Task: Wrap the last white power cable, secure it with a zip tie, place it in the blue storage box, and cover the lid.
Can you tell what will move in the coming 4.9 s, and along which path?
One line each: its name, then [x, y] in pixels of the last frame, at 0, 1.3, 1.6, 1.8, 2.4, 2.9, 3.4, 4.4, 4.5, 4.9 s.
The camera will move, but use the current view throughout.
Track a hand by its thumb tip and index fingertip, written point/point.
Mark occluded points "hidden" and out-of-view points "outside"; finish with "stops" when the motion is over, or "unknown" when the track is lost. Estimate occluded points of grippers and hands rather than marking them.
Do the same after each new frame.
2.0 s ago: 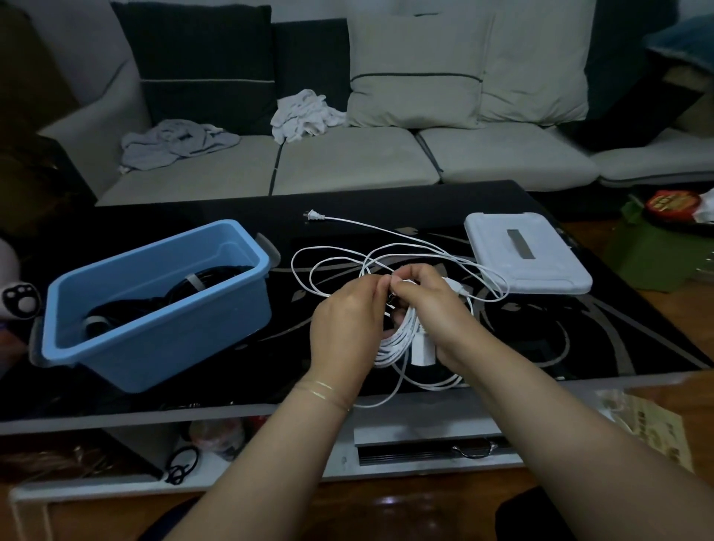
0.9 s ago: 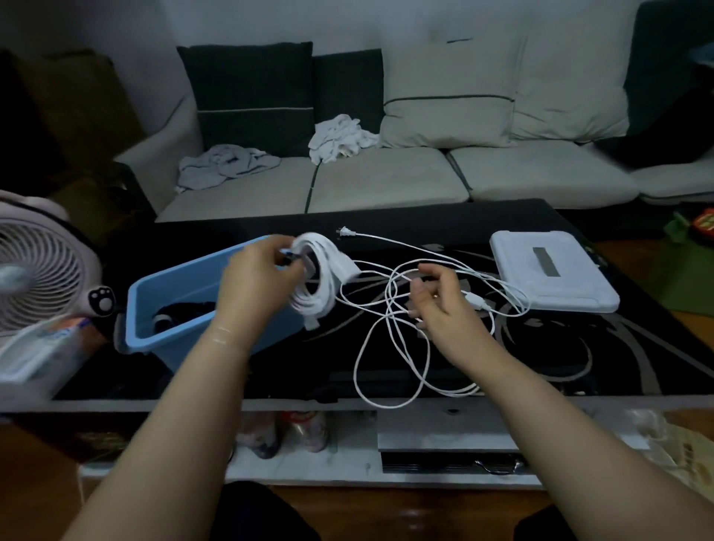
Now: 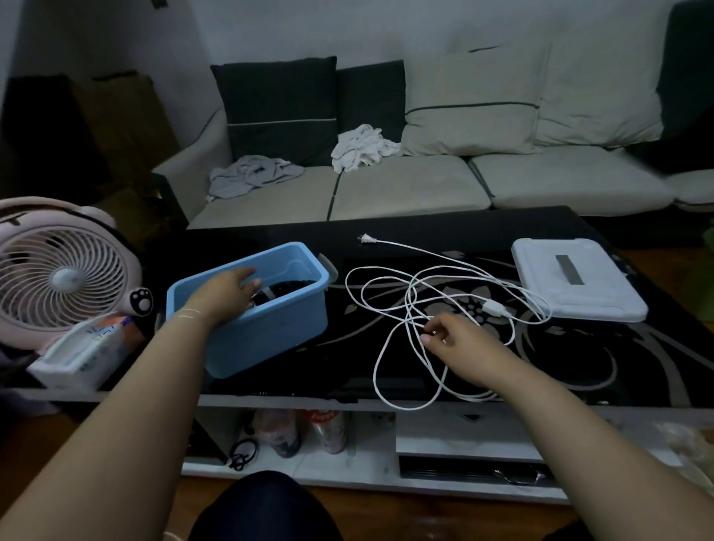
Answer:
long white extension cable: [418, 307] [442, 308] [426, 300] [418, 312] [435, 319] [437, 318] [434, 317] [440, 322] [439, 322] [445, 327]
left hand: [259, 281]/[253, 273] [438, 320]/[431, 297] [446, 330]/[461, 305] [443, 312]/[444, 324] [427, 303]/[462, 321] [399, 283]/[428, 278] [423, 300]/[443, 297] [473, 346]/[485, 373] [473, 339]/[488, 373] [466, 334]/[475, 362]
right hand: [419, 335]/[423, 328] [489, 303]/[497, 302] [423, 312]/[425, 313] [430, 298]/[442, 297] [439, 299]/[439, 330] [422, 353]/[413, 335] [410, 360]/[429, 371] [464, 297]/[490, 341] [465, 296]/[492, 341] [478, 280]/[470, 318]

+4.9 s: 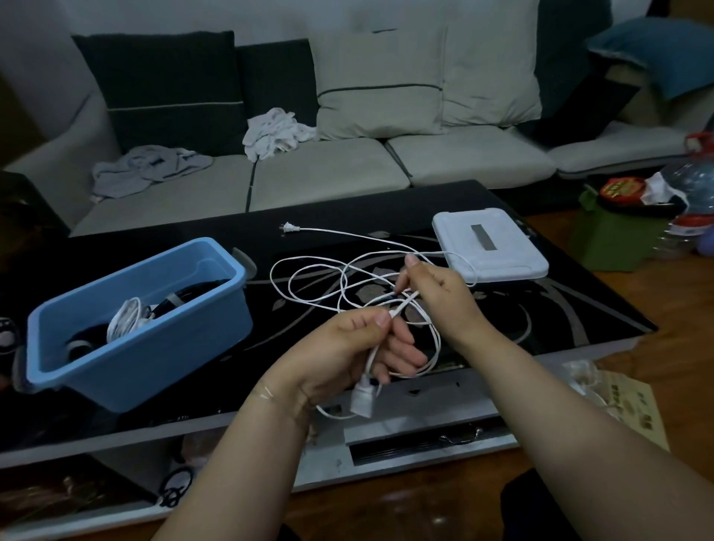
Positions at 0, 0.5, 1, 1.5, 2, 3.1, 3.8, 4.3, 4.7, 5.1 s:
long white extension cable: [374, 309] [366, 309] [355, 314] [363, 319] [374, 317] [344, 319] [371, 321] [377, 317] [365, 320] [346, 321]
left hand: [397, 312]/[409, 340] [371, 293]/[399, 302] [308, 265]/[331, 273] [354, 289]/[367, 314] [368, 289]/[367, 330] [288, 276]/[305, 272] [365, 276]/[375, 331] [372, 283]/[404, 327] [358, 282]/[383, 298] [319, 272]/[350, 271]
right hand: [403, 255]/[400, 295] [385, 287]/[379, 305] [334, 340]/[340, 337] [354, 325]/[361, 331] [368, 295]/[391, 295] [322, 358]/[315, 343] [360, 319]/[368, 341] [393, 258]/[413, 285] [367, 281]/[370, 303] [341, 322]/[328, 329]

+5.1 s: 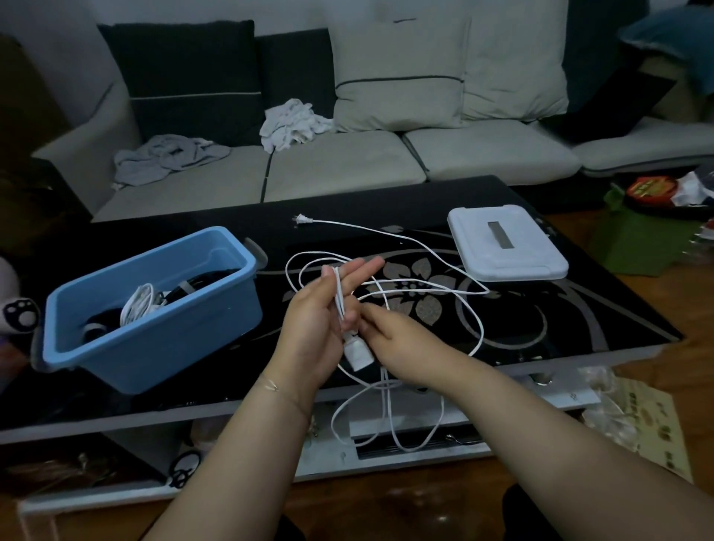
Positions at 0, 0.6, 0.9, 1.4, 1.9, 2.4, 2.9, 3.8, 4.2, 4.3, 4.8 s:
long white extension cable: [355, 315] [353, 316] [375, 319] [389, 311] [372, 317] [352, 316] [365, 306] [374, 315] [359, 316] [352, 316] [354, 304]
left hand: [329, 264]/[360, 265] [328, 258]/[344, 247] [361, 269]/[387, 278] [394, 286]/[405, 323] [375, 277]/[397, 303] [325, 261]/[352, 270] [357, 273]/[373, 287] [370, 275]/[402, 303] [341, 256]/[372, 254] [331, 257]/[354, 249] [346, 271]/[357, 258]
right hand: [350, 316]/[336, 322] [351, 347]/[359, 345] [365, 320]/[368, 337] [397, 276]/[414, 287] [379, 285]/[381, 313] [358, 335]/[363, 340] [353, 339]/[363, 348] [387, 274]/[400, 300] [364, 313]/[363, 319] [358, 335]/[349, 319] [349, 333]/[349, 327]

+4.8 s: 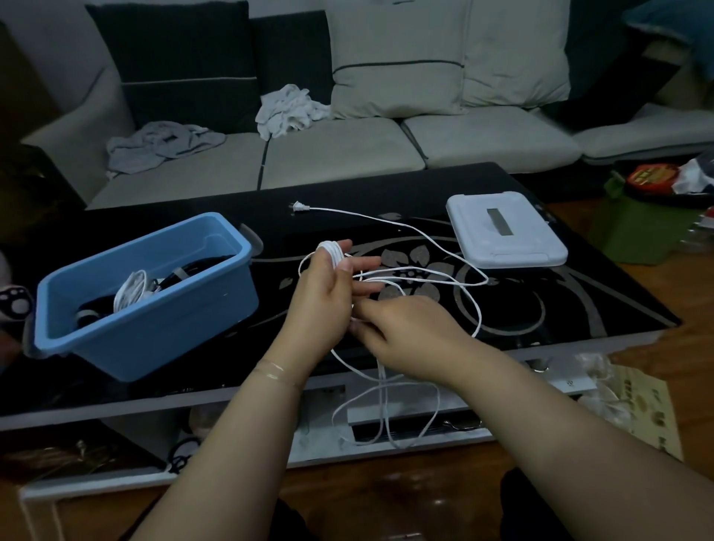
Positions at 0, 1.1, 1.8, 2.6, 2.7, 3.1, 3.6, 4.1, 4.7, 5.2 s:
long white extension cable: [350, 290] [377, 294] [350, 297] [355, 286] [363, 290] [359, 300] [360, 300] [368, 313] [364, 304] [351, 294]
left hand: [343, 256]/[354, 243] [391, 276]/[411, 290] [352, 251]/[372, 242] [354, 269]/[361, 263] [361, 273]/[363, 277] [400, 326]/[388, 310] [366, 258]/[398, 281] [375, 252]/[393, 271] [366, 247]/[386, 252] [349, 250]/[353, 241]
right hand: [345, 318]/[346, 313] [394, 250]/[406, 278] [355, 288]/[351, 298] [343, 316]/[342, 310] [346, 317]/[349, 314] [357, 299]/[377, 306] [381, 260]/[385, 276] [376, 249]/[377, 269] [372, 265]/[366, 276] [361, 313]/[360, 321]

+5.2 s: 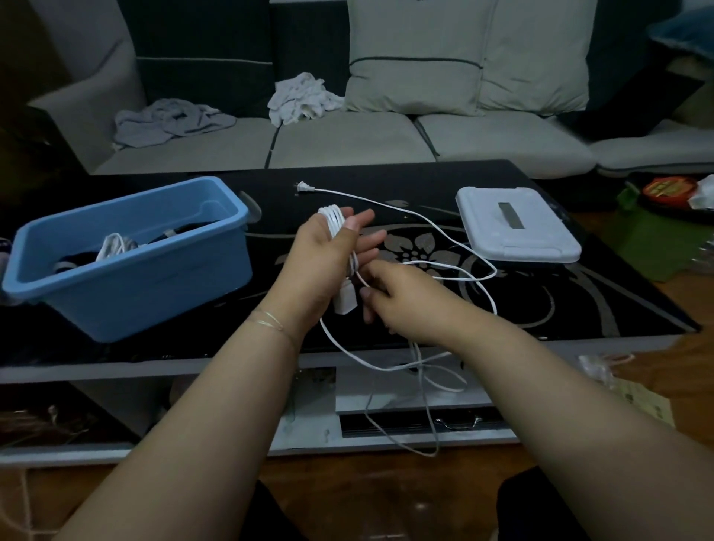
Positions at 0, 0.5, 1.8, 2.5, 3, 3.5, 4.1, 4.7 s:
long white extension cable: [350, 265] [372, 275] [365, 275] [322, 271] [347, 257] [367, 279] [367, 277] [342, 269]
left hand: [351, 217]/[357, 209] [395, 228]/[388, 276] [371, 229]/[392, 263] [314, 206]/[330, 209] [358, 232]/[353, 244] [395, 300]/[384, 296] [370, 233]/[407, 252] [347, 227]/[358, 211]
right hand: [359, 288]/[357, 295] [366, 277]/[362, 291] [384, 222]/[387, 258] [337, 294]/[346, 305] [342, 285]/[374, 309] [373, 262]/[394, 255] [389, 219]/[379, 253] [350, 264]/[328, 277]

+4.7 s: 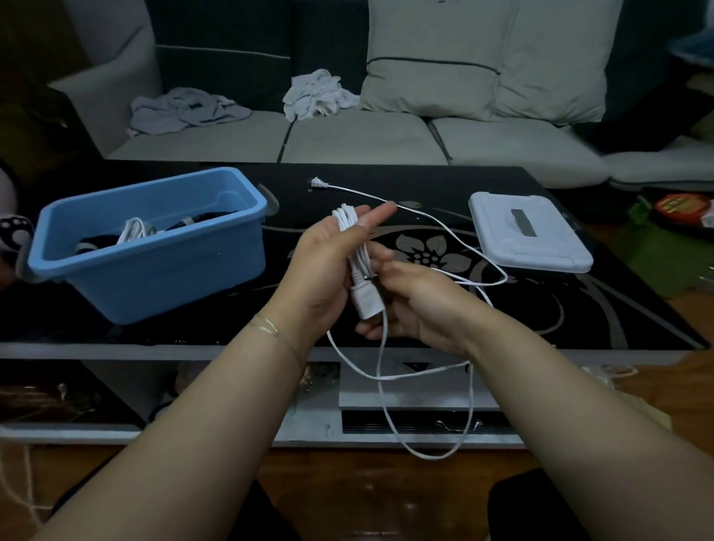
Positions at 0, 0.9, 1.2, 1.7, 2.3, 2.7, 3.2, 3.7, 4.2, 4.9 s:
long white extension cable: [360, 265] [360, 247] [391, 255] [403, 269] [407, 265] [346, 255] [354, 257] [374, 263] [404, 272] [395, 279]
left hand: [368, 225]/[379, 209] [393, 224]/[364, 235] [431, 238]/[401, 273] [406, 235]/[425, 288] [399, 227]/[429, 278] [331, 201]/[378, 217] [340, 209]/[356, 205] [384, 218]/[388, 251] [427, 254]/[412, 293] [397, 245]/[410, 281]
right hand: [368, 262]/[346, 273] [369, 277]/[372, 297] [403, 265]/[396, 281] [408, 236]/[416, 256] [410, 219]/[416, 251] [365, 272]/[348, 276] [358, 297]/[353, 302] [371, 275]/[379, 295] [399, 247]/[427, 265] [407, 235]/[399, 253]

